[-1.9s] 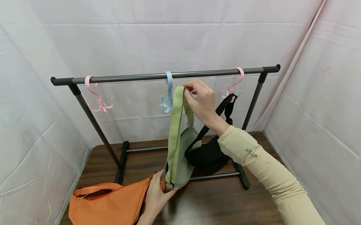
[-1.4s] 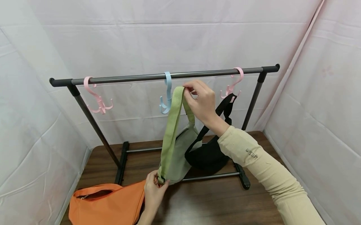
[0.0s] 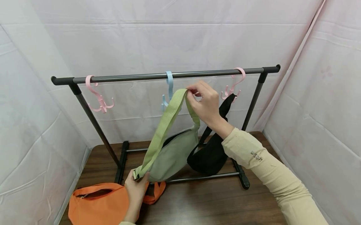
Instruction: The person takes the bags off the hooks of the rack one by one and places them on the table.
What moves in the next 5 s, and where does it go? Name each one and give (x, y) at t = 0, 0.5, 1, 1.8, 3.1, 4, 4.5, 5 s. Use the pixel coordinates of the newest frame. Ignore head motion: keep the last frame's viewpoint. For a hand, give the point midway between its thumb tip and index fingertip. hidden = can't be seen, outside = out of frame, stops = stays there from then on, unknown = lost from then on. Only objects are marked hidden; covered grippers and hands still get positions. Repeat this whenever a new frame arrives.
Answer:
green shoulder bag: (171, 157) (171, 160) (170, 165) (167, 174) (159, 175) (154, 183) (152, 185) (154, 188)
left hand: (144, 167) (138, 169) (136, 171) (138, 175) (136, 173) (134, 172) (128, 171) (122, 175)
right hand: (185, 91) (185, 97) (183, 105) (180, 116) (178, 148) (175, 169) (169, 168) (173, 170)

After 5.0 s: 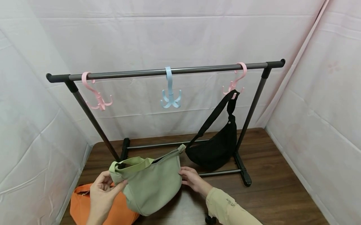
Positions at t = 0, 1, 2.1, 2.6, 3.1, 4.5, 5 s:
green shoulder bag: (154, 186) (167, 197) (183, 196) stops
left hand: (122, 173) (132, 184) (146, 175) (144, 175) (143, 177) (192, 122) (224, 79)
right hand: (174, 168) (192, 182) (209, 184) (208, 186) (208, 186) (230, 160) (232, 158)

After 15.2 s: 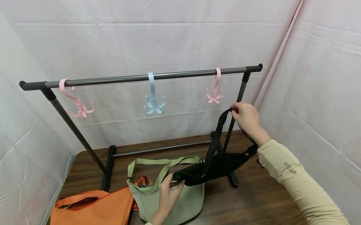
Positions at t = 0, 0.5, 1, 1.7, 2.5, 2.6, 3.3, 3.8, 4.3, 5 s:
black shoulder bag: (217, 167) (215, 167) (211, 165) (204, 163) (202, 163) (202, 163) (206, 167) (221, 173) (232, 178) (238, 187)
right hand: (226, 109) (224, 116) (230, 114) (240, 126) (223, 157) (222, 158) (227, 159) (239, 164) (252, 167) (258, 172)

